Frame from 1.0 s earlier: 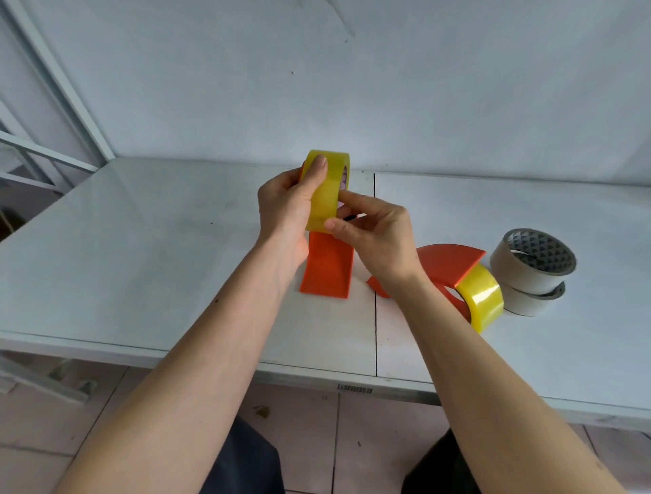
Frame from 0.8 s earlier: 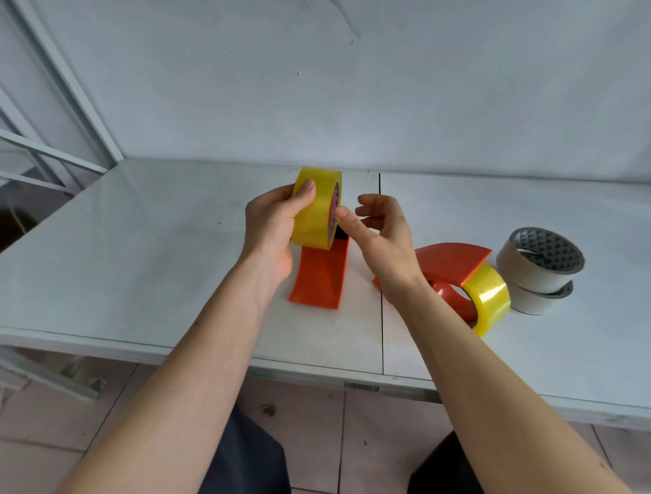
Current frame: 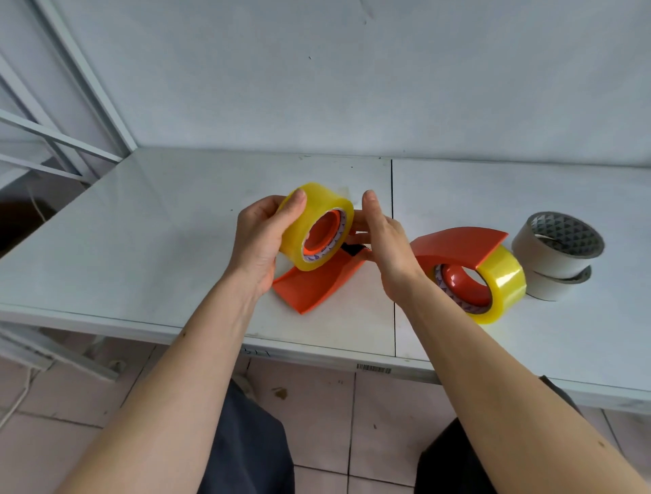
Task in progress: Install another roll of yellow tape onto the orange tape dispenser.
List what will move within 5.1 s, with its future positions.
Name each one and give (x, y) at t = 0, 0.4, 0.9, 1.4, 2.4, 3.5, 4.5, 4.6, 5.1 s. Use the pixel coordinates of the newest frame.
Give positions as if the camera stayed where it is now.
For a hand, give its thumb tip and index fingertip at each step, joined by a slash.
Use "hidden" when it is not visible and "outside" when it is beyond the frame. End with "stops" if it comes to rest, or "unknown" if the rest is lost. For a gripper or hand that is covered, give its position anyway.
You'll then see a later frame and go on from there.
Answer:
yellow tape roll: (316, 226) (316, 232) (313, 258) (312, 256) (280, 260) (271, 265) (248, 244) (248, 242) (273, 237)
orange tape dispenser: (323, 273) (324, 277) (337, 276) (336, 277) (318, 278) (310, 275) (296, 241) (298, 237) (309, 211)
left hand: (306, 191)/(302, 214) (315, 182)/(298, 226) (314, 214)/(302, 231) (309, 215)/(308, 217) (291, 252)/(276, 223) (290, 258)/(278, 234) (247, 220)/(235, 224) (243, 216)/(234, 225) (243, 207)/(257, 227)
right hand: (366, 189)/(340, 222) (378, 191)/(356, 215) (369, 204)/(353, 224) (349, 234)/(354, 255) (352, 266)/(352, 268) (366, 231)/(364, 232) (340, 239)/(338, 236) (337, 233)/(343, 225) (311, 202)/(301, 202)

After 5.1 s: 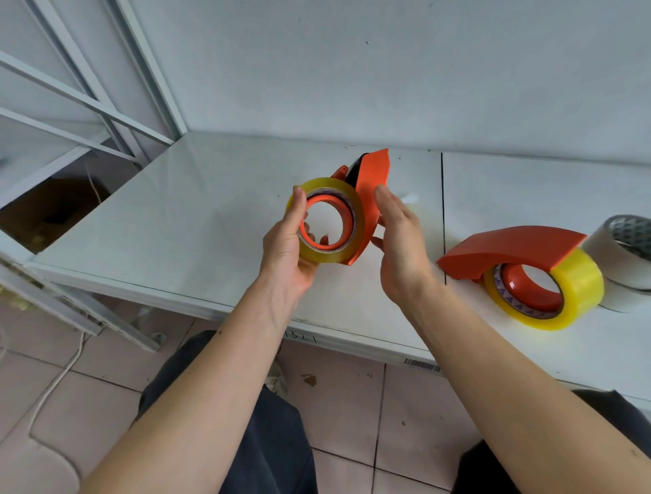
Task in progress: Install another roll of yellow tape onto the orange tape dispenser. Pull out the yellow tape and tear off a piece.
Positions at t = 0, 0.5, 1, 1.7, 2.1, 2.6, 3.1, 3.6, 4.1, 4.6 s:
yellow tape roll: (328, 220) (343, 231) (358, 226) (347, 215) (349, 221) (350, 227) (351, 228) (353, 227) (364, 237) (387, 254)
orange tape dispenser: (366, 196) (354, 189) (342, 190) (313, 198) (312, 208) (314, 212) (316, 214) (317, 216) (324, 226) (342, 242)
left hand: (301, 187)/(311, 209) (304, 214)/(350, 221) (318, 226)/(386, 254) (326, 250)/(305, 248) (322, 264)/(294, 245) (326, 281)/(294, 247) (329, 283)/(297, 247) (330, 285)/(299, 249) (325, 287)/(294, 256) (322, 288)/(292, 253)
right hand: (372, 186)/(358, 186) (347, 205)/(354, 189) (345, 187)/(345, 180) (303, 196)/(313, 191) (305, 208)/(314, 199) (308, 198)/(328, 190) (307, 201)/(332, 201) (311, 209)/(331, 200) (318, 220)/(332, 203) (340, 238)/(352, 217)

